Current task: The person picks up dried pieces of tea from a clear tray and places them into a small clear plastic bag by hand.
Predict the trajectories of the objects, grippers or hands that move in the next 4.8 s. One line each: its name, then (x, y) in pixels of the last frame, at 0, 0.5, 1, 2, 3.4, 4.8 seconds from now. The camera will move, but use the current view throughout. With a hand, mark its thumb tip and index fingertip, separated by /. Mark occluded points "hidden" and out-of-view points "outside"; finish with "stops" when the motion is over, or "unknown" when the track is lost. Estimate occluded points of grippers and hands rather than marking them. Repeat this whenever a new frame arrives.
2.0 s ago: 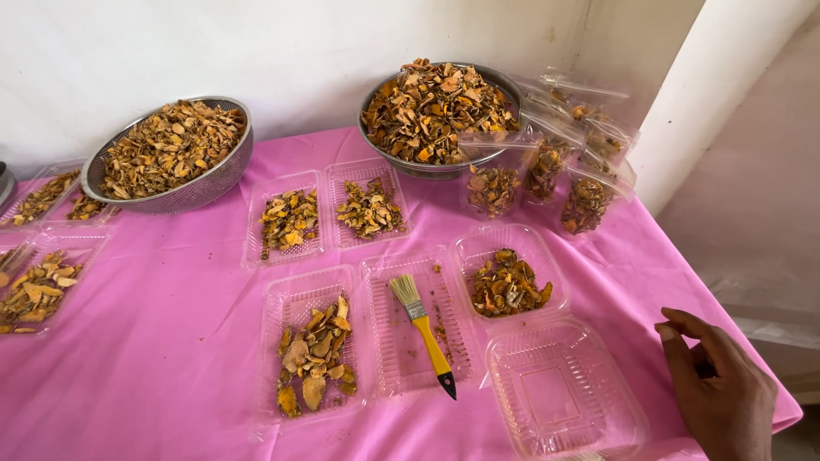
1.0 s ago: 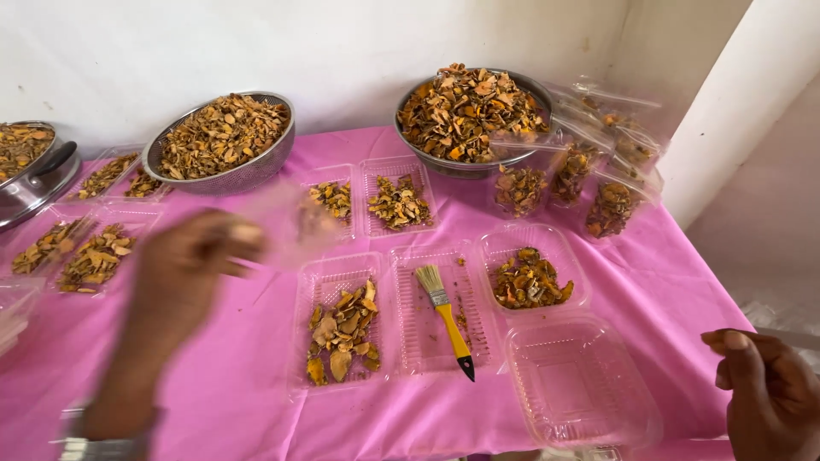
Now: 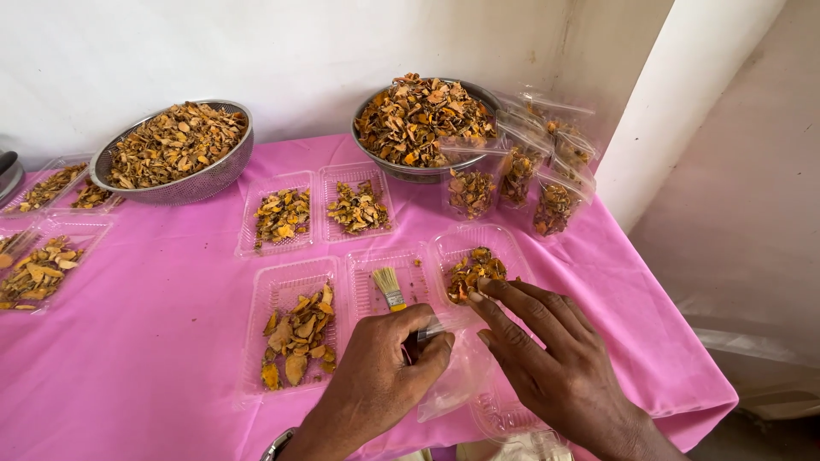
small clear zip bag: (455, 365) (463, 386) (486, 398) (468, 371) (479, 208) (440, 218)
left hand: (441, 344)/(408, 360) (450, 358)/(432, 379) (464, 366)/(449, 378) (483, 408)/(506, 317) (486, 236)/(480, 188) (458, 236)/(436, 189)
right hand: (482, 337)/(477, 302) (480, 329)/(474, 320) (492, 354)/(492, 344) (499, 365)/(489, 354) (491, 304)/(485, 285) (486, 268)/(481, 262)

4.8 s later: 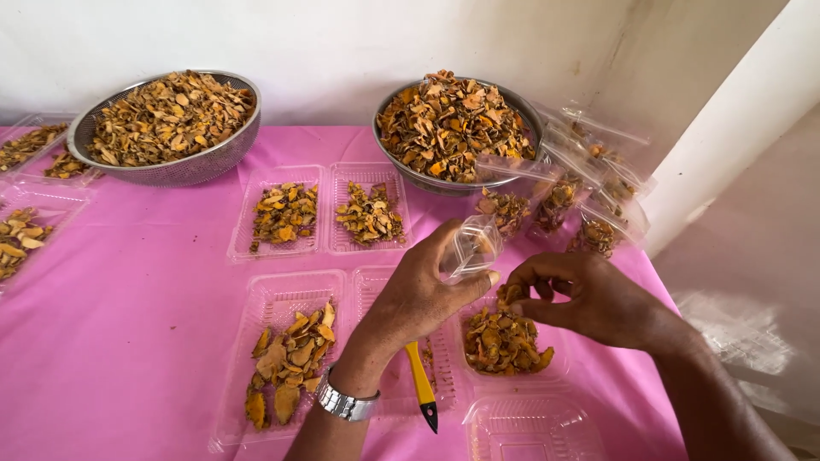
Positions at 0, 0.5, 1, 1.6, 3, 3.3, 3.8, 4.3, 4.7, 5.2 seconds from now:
small clear zip bag: (470, 251) (471, 256) (476, 262) (489, 273) (462, 242) (472, 250) (494, 271) (465, 243) (483, 260) (476, 256)
pinch of dried tea pieces: (510, 298) (501, 321) (539, 254) (495, 233) hidden hidden hidden hidden hidden hidden
left hand: (493, 279)/(466, 214) (493, 282)/(466, 218) (502, 293)/(495, 255) (525, 300)/(518, 263) (496, 262)/(480, 195) (502, 277)/(485, 212) (521, 307)/(515, 274) (497, 266)/(485, 201) (514, 291)/(507, 258) (502, 290)/(495, 242)
right hand: (513, 310)/(507, 301) (505, 322)/(496, 302) (550, 264)/(532, 247) (510, 245)/(499, 229) (499, 344)/(482, 322) (525, 297)/(516, 287) (535, 248)/(515, 229) (488, 344)/(477, 328) (555, 244)/(545, 234) (532, 289)/(516, 274)

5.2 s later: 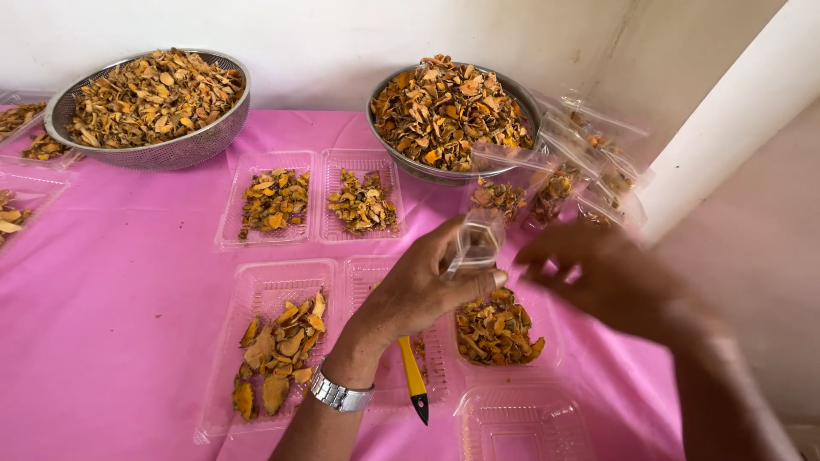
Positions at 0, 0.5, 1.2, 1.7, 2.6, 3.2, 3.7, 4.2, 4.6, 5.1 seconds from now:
small clear zip bag: (473, 247) (476, 244) (486, 265) (489, 267) (495, 267) (490, 272) (483, 279) (466, 238) (474, 243) (475, 243)
pinch of dried tea pieces: hidden hidden (499, 246) (503, 242) (516, 244) hidden hidden hidden hidden hidden
left hand: (499, 283)/(493, 233) (500, 278)/(485, 218) (516, 294)/(514, 257) (512, 300)/(494, 237) (525, 308)/(514, 284) (520, 313)/(537, 263) (519, 328)/(528, 286) (503, 275)/(504, 235) (506, 275)/(506, 226) (510, 273)/(512, 244)
right hand: (530, 281)/(513, 266) (493, 314)/(486, 306) (510, 239)/(492, 230) (502, 238)/(501, 236) (524, 227)/(505, 226) (528, 252)/(507, 231) (522, 272)/(516, 263) (522, 294)/(513, 274) (512, 329)/(502, 303) (541, 271)/(533, 262)

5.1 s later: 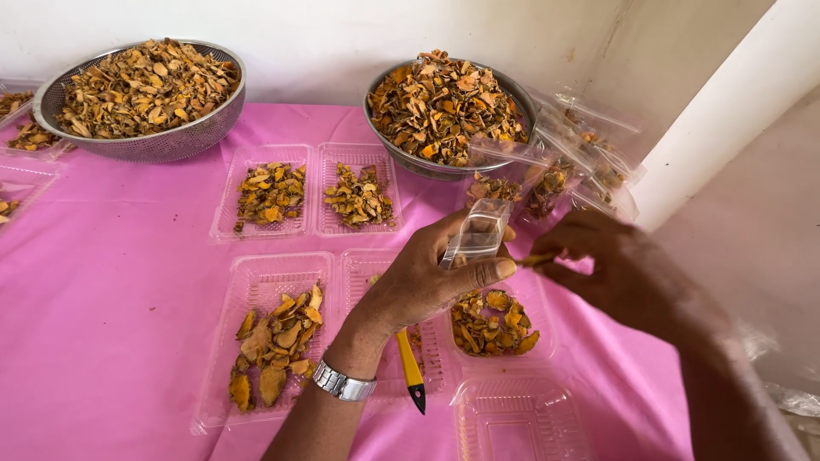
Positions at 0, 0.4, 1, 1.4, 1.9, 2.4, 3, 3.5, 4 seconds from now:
small clear zip bag: (475, 236) (494, 260) (492, 264) (473, 244) (474, 238) (472, 238) (486, 252) (489, 261) (497, 268)
long dried tea piece: (536, 260) (533, 235) hidden hidden hidden hidden hidden hidden hidden
pinch of dried tea pieces: hidden hidden hidden hidden hidden (497, 309) (551, 201) (515, 246) hidden
left hand: (510, 266)/(511, 238) (527, 293)/(523, 265) (526, 300)/(529, 265) (504, 283)/(515, 246) (511, 279)/(513, 231) (509, 266)/(508, 234) (515, 286)/(518, 260) (520, 294)/(519, 268) (522, 301)/(532, 265)
right hand: (538, 265)/(531, 256) (558, 230)/(548, 219) (517, 250)/(496, 232) (550, 251)/(534, 227) (478, 348)/(463, 307) (491, 319)/(478, 296) (549, 213)/(540, 188) (513, 258)/(499, 236) (532, 237)/(512, 225)

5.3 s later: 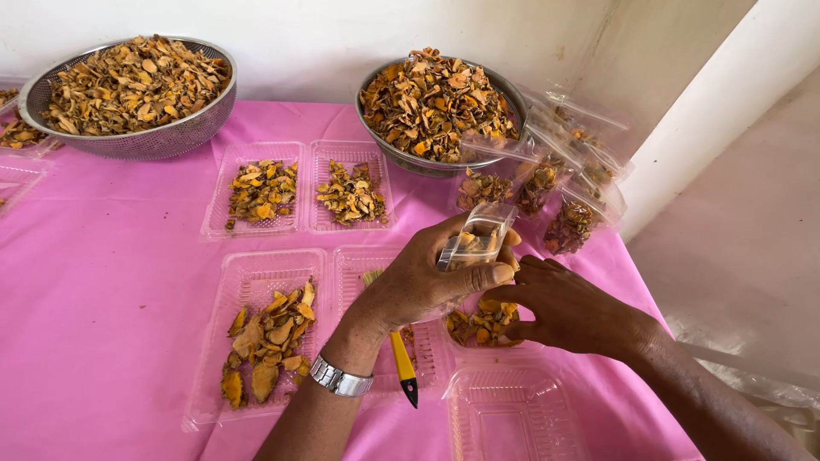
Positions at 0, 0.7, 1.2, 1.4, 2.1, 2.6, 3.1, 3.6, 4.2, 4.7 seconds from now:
small clear zip bag: (475, 239) (476, 240) (476, 246) (489, 254) (487, 253) (490, 254) (411, 196) (404, 189) (415, 194) (422, 198)
pinch of dried tea pieces: hidden (501, 298) (556, 203) (530, 195) (514, 228) (506, 240) hidden hidden hidden hidden
left hand: (511, 274)/(516, 233) (510, 279)/(515, 233) (508, 278)/(511, 253) (516, 287)/(514, 266) (520, 281)/(520, 257) (516, 287)/(521, 254) (447, 207)/(447, 183) (439, 199)/(440, 172) (451, 205)/(452, 179) (457, 212)/(456, 186)
right hand: (504, 338)/(484, 304) (493, 317)/(498, 295) (557, 225)/(551, 184) (525, 213)/(521, 175) (516, 251)/(504, 210) (533, 241)/(511, 218) (431, 343)/(429, 329) (409, 339)/(422, 338) (470, 313)/(468, 304) (462, 336)/(451, 316)

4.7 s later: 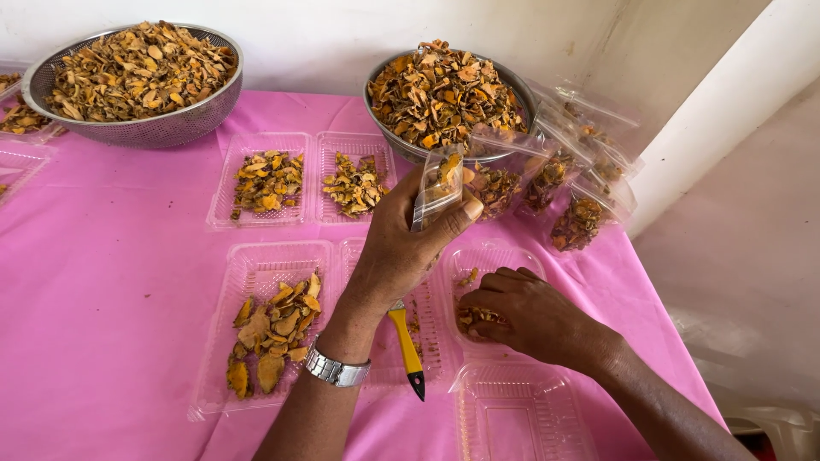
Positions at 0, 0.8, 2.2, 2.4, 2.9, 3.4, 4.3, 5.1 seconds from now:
small clear zip bag: (438, 191) (461, 204) (503, 266) (504, 268) (497, 257) (497, 262) (492, 261) (491, 258)
left hand: (474, 205)/(473, 180) (496, 228)/(489, 182) (526, 308)/(540, 282) (526, 311)/(542, 283) (526, 295)/(540, 258) (531, 297)/(545, 263) (527, 294)/(531, 277) (526, 289)/(538, 260)
right hand: (470, 331)/(459, 311) (511, 272)/(506, 263) (525, 254)/(498, 240) (542, 241)/(516, 236) (540, 276)/(515, 242) (529, 283)/(497, 251) (505, 306)/(487, 283) (491, 313)/(475, 299)

